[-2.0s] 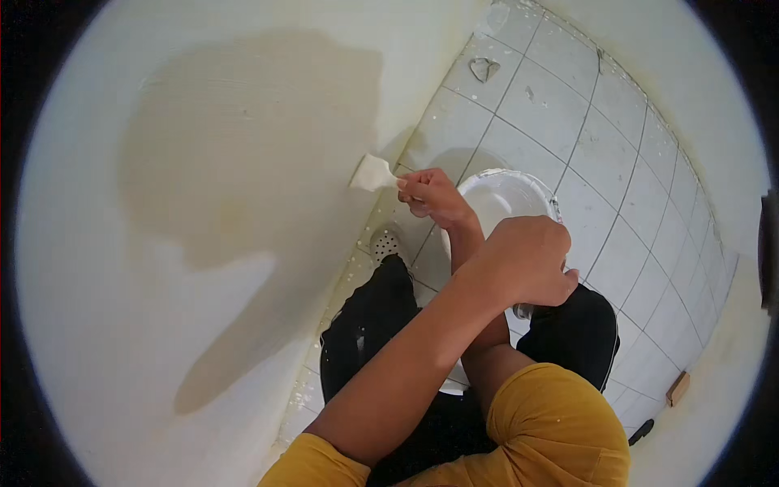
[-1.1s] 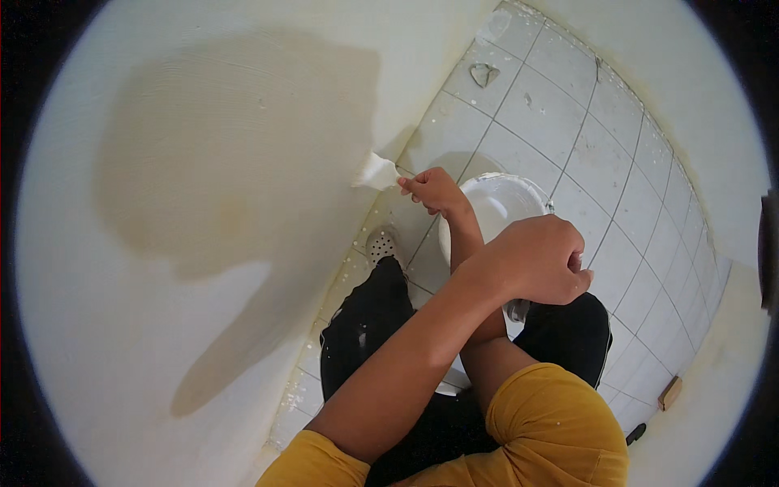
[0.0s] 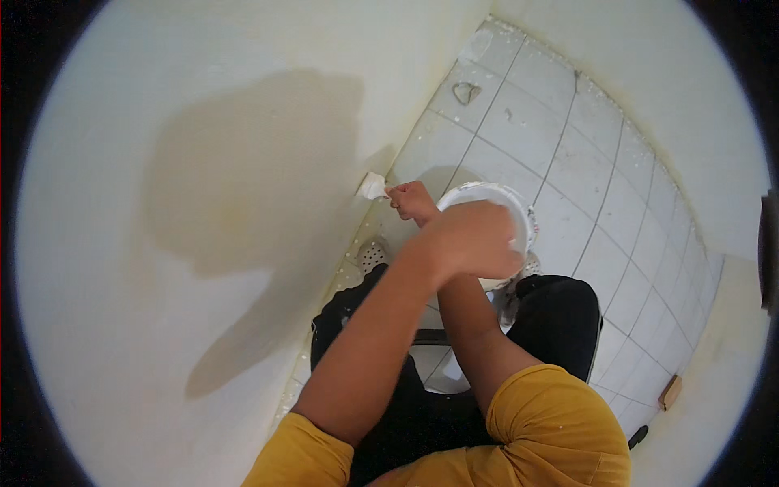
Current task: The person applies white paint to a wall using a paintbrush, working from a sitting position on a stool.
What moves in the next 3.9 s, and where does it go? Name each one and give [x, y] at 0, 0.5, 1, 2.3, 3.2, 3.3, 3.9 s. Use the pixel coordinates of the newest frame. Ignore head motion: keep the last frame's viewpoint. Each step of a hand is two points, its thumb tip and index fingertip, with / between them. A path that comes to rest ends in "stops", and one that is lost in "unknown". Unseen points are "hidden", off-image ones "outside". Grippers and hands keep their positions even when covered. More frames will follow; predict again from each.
white paintbrush: [376, 187] [313, 120] [302, 117] [230, 100] [50, 154] [78, 148] [310, 164]
left hand: [508, 254]/[490, 253] [420, 302]/[407, 308] [455, 321]/[440, 316] [448, 279]/[453, 260] [428, 259]/[434, 235] [428, 259]/[433, 237] [427, 241]/[430, 225]
right hand: [385, 188]/[389, 201] [351, 121]/[351, 146] [332, 121]/[330, 151] [277, 146]/[291, 117] [84, 197]/[90, 153] [127, 203]/[128, 166] [354, 180]/[349, 161]

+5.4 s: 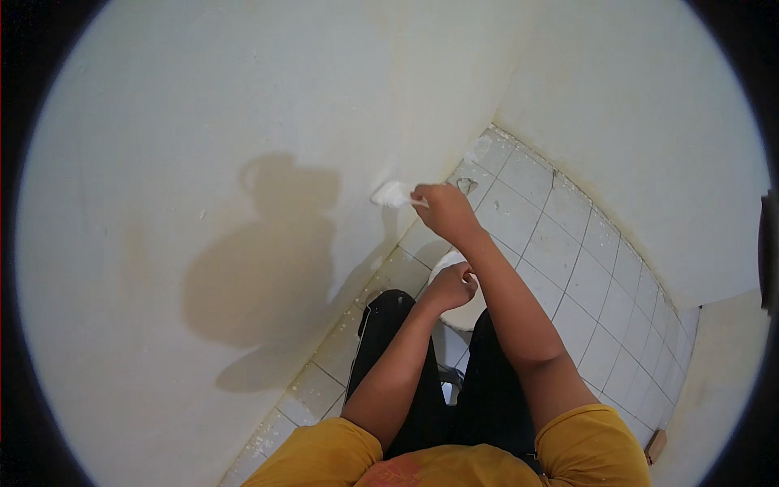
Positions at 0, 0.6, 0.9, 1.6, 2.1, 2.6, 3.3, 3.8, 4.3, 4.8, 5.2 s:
white paintbrush: [398, 196] [420, 48] outside [377, 179] [363, 45] [378, 192] [376, 113] [368, 216] [374, 136] [339, 206] [322, 215]
left hand: [472, 283]/[471, 274] [458, 272]/[459, 263] [444, 268]/[447, 258] [439, 270]/[442, 260] [436, 269]/[439, 261] [444, 273]/[443, 264] [445, 279]/[446, 271] [445, 295]/[444, 284] [443, 296]/[438, 281] [453, 286]/[451, 271] [447, 290]/[449, 274]
right hand: [417, 205]/[414, 197] [439, 70]/[442, 57] [419, 35]/[430, 33] [401, 191]/[402, 180] [394, 88]/[404, 80] [393, 209]/[398, 202] [381, 154]/[393, 163] [387, 234]/[388, 232] [388, 157]/[386, 134] [359, 233]/[363, 230] [344, 227]/[339, 209]

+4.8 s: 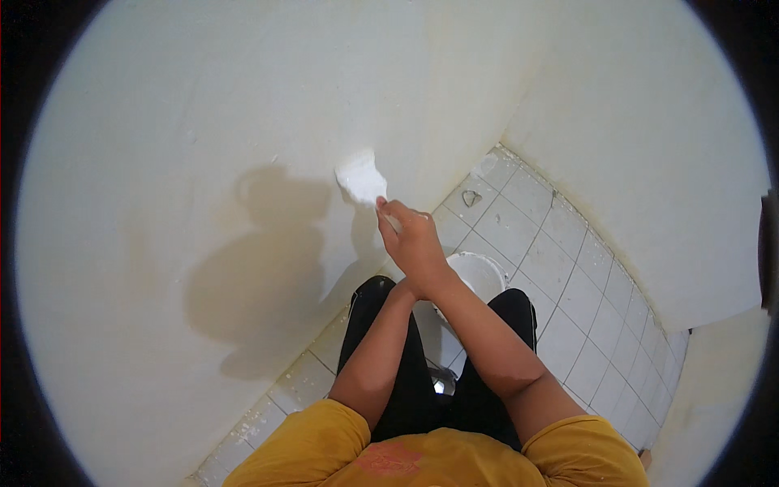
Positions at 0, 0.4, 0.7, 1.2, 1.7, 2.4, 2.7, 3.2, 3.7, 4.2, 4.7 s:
white paintbrush: [369, 186] [356, 189] [379, 110] [349, 160] [367, 204] [391, 21] [354, 140] [411, 205] [473, 277] [477, 295] [468, 300]
right hand: [384, 211]/[387, 210] [374, 201]/[371, 186] [388, 145]/[384, 125] [362, 195]/[365, 192] [391, 200]/[396, 188] [413, 72]/[434, 67] [380, 172]/[389, 182] [434, 225]/[438, 218] [477, 284]/[483, 287] [479, 299]/[482, 301] [473, 307]/[471, 314]

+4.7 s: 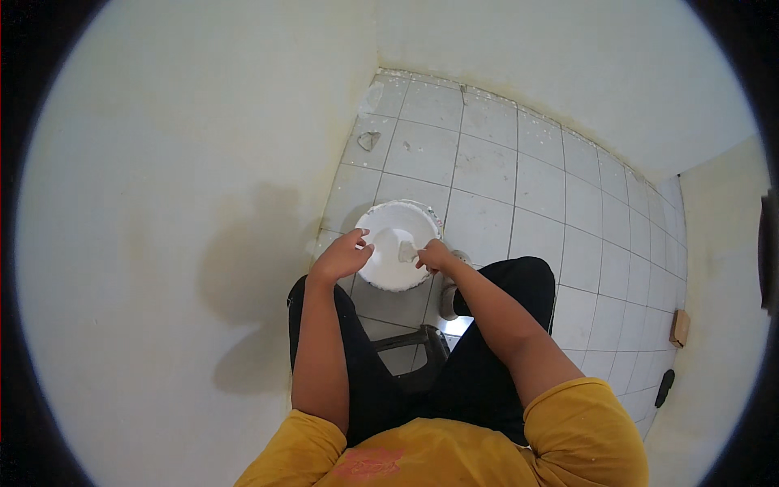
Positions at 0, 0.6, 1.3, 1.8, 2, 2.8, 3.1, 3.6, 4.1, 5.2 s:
white paintbrush: [410, 252] [407, 249] [409, 243] [398, 241] [400, 241] [388, 246] [404, 244] [386, 197] [252, 156] [72, 141]
left hand: [372, 246]/[366, 232] [368, 245]/[362, 234] [382, 258]/[375, 246] [381, 262]/[374, 250] [387, 258]/[381, 246] [368, 253]/[361, 243] [375, 255]/[376, 242] [349, 383]/[341, 354] [321, 452]/[304, 429] [246, 422]/[228, 406]
right hand: [419, 256]/[421, 264] [411, 247]/[416, 256] [416, 243]/[411, 251] [405, 243]/[400, 246] [398, 251]/[399, 247] [393, 268]/[388, 265] [407, 258]/[401, 256] [393, 210]/[388, 214] [285, 167]/[280, 181] [86, 127]/[89, 112]

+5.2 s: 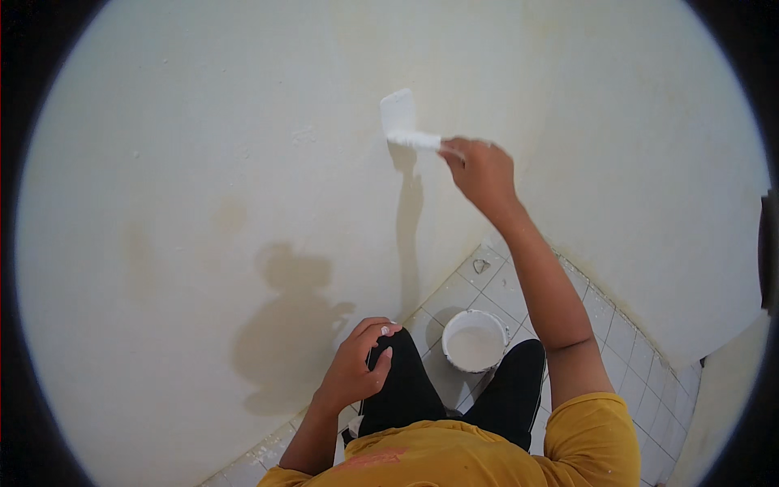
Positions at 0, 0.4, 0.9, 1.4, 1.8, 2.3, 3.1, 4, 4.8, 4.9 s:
white paintbrush: [425, 142] [403, 50] [416, 188] [407, 9] [383, 143] [414, 145] [430, 197] [433, 179] [440, 100] [437, 147]
left hand: [387, 352]/[398, 330] [378, 345]/[387, 322] [386, 343]/[394, 320] [387, 343]/[396, 320] [387, 340]/[396, 316] [386, 342]/[396, 319] [397, 344]/[406, 324] [407, 350]/[417, 328] [420, 354]/[432, 333] [417, 355]/[429, 334]
right hand: [445, 153]/[445, 145] [428, 76]/[433, 69] [434, 197]/[437, 191] [429, 42]/[435, 44] [401, 171]/[406, 165] [440, 153]/[439, 146] [451, 206]/[449, 199] [446, 188]/[445, 179] [454, 126]/[454, 119] [449, 171]/[449, 164]

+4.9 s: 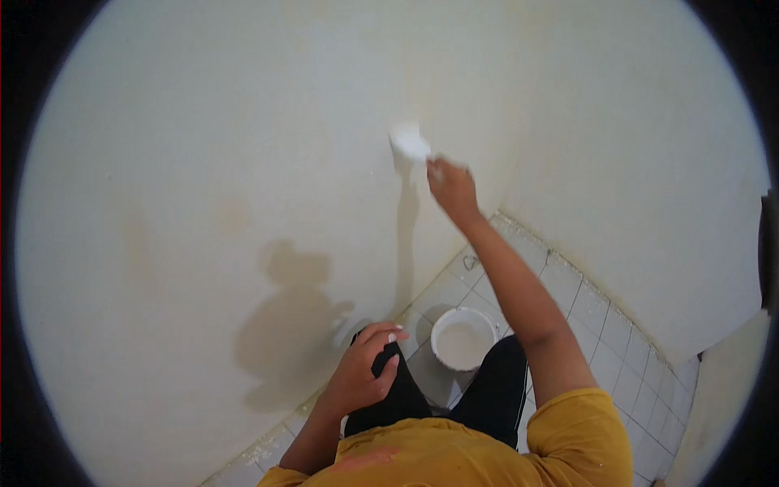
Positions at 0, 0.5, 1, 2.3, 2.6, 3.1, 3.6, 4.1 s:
white paintbrush: [416, 149] [392, 132] [343, 79] [336, 199] [354, 223] [335, 60] [334, 216] [287, 71]
left hand: [395, 359]/[405, 338] [380, 339]/[388, 315] [327, 312]/[326, 287] [345, 343]/[351, 323] [343, 347]/[351, 329] [357, 349]/[366, 332] [352, 348]/[359, 330] [360, 348]/[368, 332]
right hand: [429, 173]/[429, 166] [412, 136]/[418, 131] [380, 102]/[377, 99] [359, 222]/[364, 226] [378, 229]/[376, 222] [363, 89]/[369, 86] [361, 231]/[360, 227] [325, 116]/[327, 108]

